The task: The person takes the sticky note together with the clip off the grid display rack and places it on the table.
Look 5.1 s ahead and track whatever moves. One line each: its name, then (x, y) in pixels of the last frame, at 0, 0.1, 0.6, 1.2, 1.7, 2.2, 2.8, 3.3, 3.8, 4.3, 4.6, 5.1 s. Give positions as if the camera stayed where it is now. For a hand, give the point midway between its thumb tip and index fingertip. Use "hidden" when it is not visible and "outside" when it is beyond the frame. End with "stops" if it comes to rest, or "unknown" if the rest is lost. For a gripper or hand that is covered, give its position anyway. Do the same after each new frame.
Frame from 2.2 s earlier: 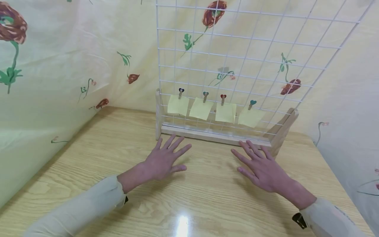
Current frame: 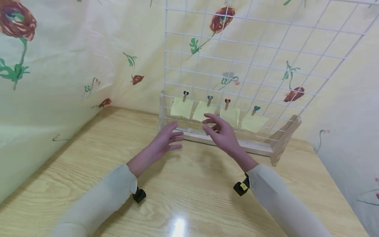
yellow sticky note: (182, 108) (182, 108) (182, 108) (182, 108) (182, 108) (181, 108) (181, 108) (179, 107) (180, 107) (178, 111) (177, 116) (175, 129)
wooden clip with dark blue heart: (185, 96) (185, 96) (185, 96) (185, 96) (186, 95) (186, 96) (186, 96) (187, 93) (200, 89) (210, 103) (217, 114) (228, 125)
left hand: (183, 123) (183, 122) (180, 117) (180, 116) (180, 114) (179, 114) (180, 113) (180, 113) (178, 114) (175, 116) (173, 120) (169, 128)
right hand: (210, 121) (207, 118) (195, 104) (192, 95) (191, 93) (191, 94) (191, 93) (192, 91) (205, 87) (216, 102) (222, 114) (234, 125)

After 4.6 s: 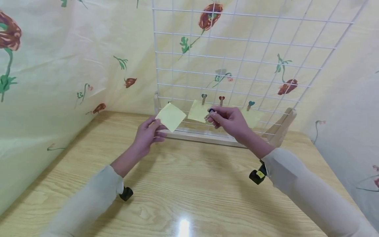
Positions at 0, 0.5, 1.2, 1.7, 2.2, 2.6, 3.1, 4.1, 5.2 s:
yellow sticky note: (171, 117) (170, 130) (168, 140) (162, 143) (160, 150) (159, 156) (160, 156) (158, 154) (158, 154)
wooden clip with dark blue heart: (210, 113) (222, 123) (233, 135) (243, 141) (249, 152) (255, 162) (258, 167) stops
left hand: (167, 121) (164, 129) (162, 137) (157, 139) (155, 143) (156, 148) (156, 149) (156, 148) (162, 143)
right hand: (216, 112) (228, 123) (239, 135) (249, 141) (255, 152) (261, 161) (263, 164) (263, 162) (255, 149)

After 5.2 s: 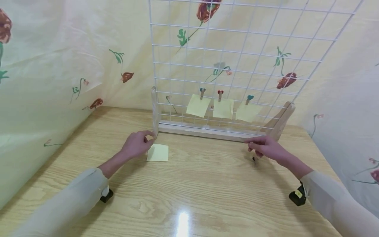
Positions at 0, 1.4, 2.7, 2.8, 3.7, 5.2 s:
yellow sticky note: (198, 106) (198, 106) (197, 106) (197, 106) (198, 107) (197, 121)
wooden clip with light blue heart: (203, 93) (203, 93) (201, 92) (202, 92) (203, 91) (219, 102)
left hand: (160, 138) (189, 115) (198, 107) (197, 107) (197, 108) (194, 119)
right hand: (253, 144) (218, 111) (208, 90) (208, 90) (209, 89) (225, 101)

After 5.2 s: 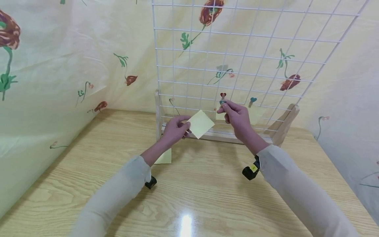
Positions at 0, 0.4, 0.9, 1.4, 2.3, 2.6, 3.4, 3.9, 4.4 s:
yellow sticky note: (200, 124) (199, 132) (196, 140) (196, 148) (193, 156) (189, 157) (188, 158) (190, 160) (190, 160)
wooden clip with light blue heart: (221, 105) (229, 115) (234, 127) (238, 139) (241, 156) (242, 159) (245, 162) stops
left hand: (197, 121) (196, 128) (194, 134) (195, 139) (193, 147) (190, 148) stops
right hand: (228, 103) (235, 114) (239, 127) (244, 138) (248, 153) (250, 155) (251, 158) (251, 157) (253, 155)

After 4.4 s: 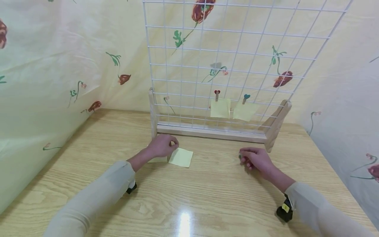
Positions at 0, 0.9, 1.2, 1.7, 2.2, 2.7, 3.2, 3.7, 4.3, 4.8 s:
yellow sticky note: (220, 108) (220, 108) (220, 108) (220, 108) (220, 108) (220, 108) (217, 110) (217, 110) (219, 111) (218, 120)
wooden clip with red heart: (217, 95) (217, 95) (217, 95) (217, 95) (217, 95) (217, 95) (217, 94) (218, 94) (222, 92) (234, 99)
left hand: (184, 146) (199, 133) (206, 127) (213, 122) (219, 120) (221, 116) (220, 115) (219, 116) (217, 119) (216, 129)
right hand: (248, 151) (243, 134) (239, 124) (233, 111) (226, 97) (222, 93) (222, 92) (222, 93) (227, 90) (238, 97)

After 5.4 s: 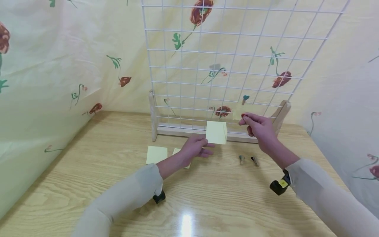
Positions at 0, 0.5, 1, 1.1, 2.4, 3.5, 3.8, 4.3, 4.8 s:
yellow sticky note: (216, 132) (215, 144) (212, 152) (211, 154) (212, 160) stops
wooden clip with red heart: (243, 118) (247, 135) (248, 148) (248, 153) (247, 161) stops
left hand: (214, 142) (212, 151) (208, 158) (208, 159) (208, 160) (216, 150) (221, 144) (227, 132) (235, 124)
right hand: (248, 116) (253, 133) (254, 147) (255, 151) (253, 157) (255, 145) (256, 134) (259, 115) (258, 102)

